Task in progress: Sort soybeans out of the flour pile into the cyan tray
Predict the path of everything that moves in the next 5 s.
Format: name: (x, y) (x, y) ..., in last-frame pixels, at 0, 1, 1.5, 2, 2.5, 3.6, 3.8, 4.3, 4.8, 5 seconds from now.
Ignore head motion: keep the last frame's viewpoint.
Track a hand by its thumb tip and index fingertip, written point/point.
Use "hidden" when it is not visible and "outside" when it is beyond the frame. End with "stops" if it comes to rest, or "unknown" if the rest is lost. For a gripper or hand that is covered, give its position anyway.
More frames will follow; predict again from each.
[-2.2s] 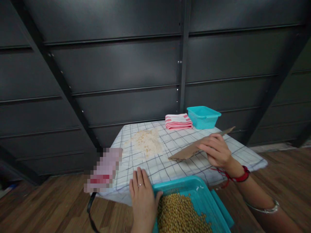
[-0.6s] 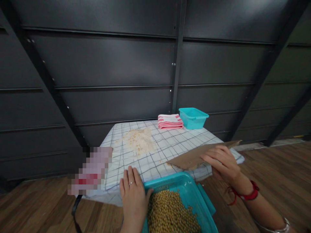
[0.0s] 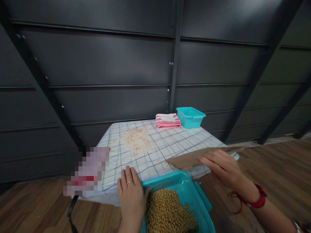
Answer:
brown cardboard piece: (196, 159) (192, 179) (187, 154) (184, 151) (183, 160) (179, 154) (169, 145) (166, 146) (158, 134) (146, 129)
right hand: (212, 163)/(199, 161) (217, 186)/(200, 181) (203, 155)/(188, 152) (193, 155)/(180, 154) (193, 162)/(182, 162) (190, 160)/(179, 160) (179, 149)/(169, 149) (179, 148)/(168, 149) (170, 131)/(159, 131) (155, 126)/(146, 126)

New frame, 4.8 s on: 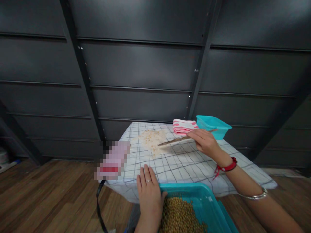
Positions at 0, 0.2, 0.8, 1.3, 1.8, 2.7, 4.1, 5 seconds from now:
brown cardboard piece: (182, 138) (170, 132) (161, 127) (160, 126) (163, 131) (162, 137) (171, 141) (179, 150)
right hand: (196, 138)/(184, 136) (179, 131)/(170, 130) (160, 127)/(156, 127) (160, 126)/(155, 126) (167, 130)/(161, 131) (169, 132)/(162, 135) (184, 136)/(173, 138) (195, 147)/(184, 149)

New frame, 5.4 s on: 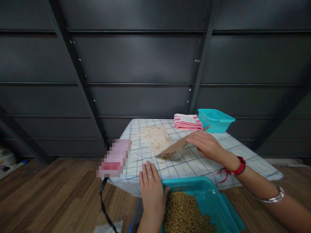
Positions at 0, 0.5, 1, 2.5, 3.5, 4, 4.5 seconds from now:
brown cardboard piece: (181, 144) (189, 150) (189, 151) (197, 157) (202, 166) hidden hidden
right hand: (196, 141)/(186, 143) (211, 147)/(197, 149) (208, 150)/(195, 152) (219, 156)/(205, 158) (228, 170)/(210, 171) unknown

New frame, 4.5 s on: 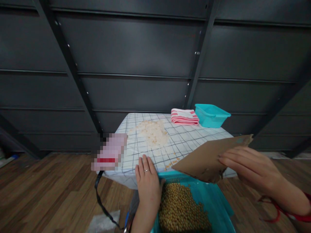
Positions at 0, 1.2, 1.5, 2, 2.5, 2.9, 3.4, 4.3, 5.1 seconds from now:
brown cardboard piece: hidden (209, 150) (206, 147) (205, 147) (206, 149) (205, 147) (205, 149) (206, 153) (211, 162)

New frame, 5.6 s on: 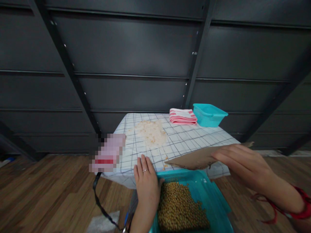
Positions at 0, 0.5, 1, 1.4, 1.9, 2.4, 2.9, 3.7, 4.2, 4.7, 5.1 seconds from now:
brown cardboard piece: (204, 158) (201, 161) (207, 152) (209, 156) (203, 150) (199, 154) (205, 160) stops
right hand: (230, 157)/(213, 161) (222, 162)/(211, 167) (231, 151)/(212, 154) (233, 158)/(215, 161) (223, 148)/(208, 151) (213, 152)/(203, 155) (226, 164)/(214, 164) (226, 165)/(214, 165) (225, 163)/(212, 164) (226, 164)/(214, 165) (224, 163)/(214, 165)

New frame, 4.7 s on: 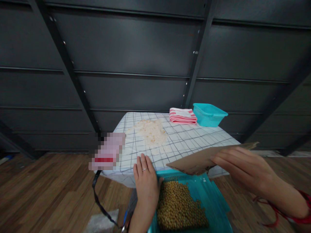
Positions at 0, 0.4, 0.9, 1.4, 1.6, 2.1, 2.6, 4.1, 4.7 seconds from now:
brown cardboard piece: (205, 161) (205, 160) (209, 164) (198, 156) (189, 146) (188, 150) (189, 136) (185, 142) (193, 148)
right hand: (225, 163)/(213, 164) (222, 162)/(213, 164) (231, 166)/(218, 168) (212, 161)/(202, 161) (199, 151)/(191, 151) (202, 154)/(192, 155) (200, 137)/(188, 137) (199, 141)/(188, 143) (213, 148)/(199, 149)

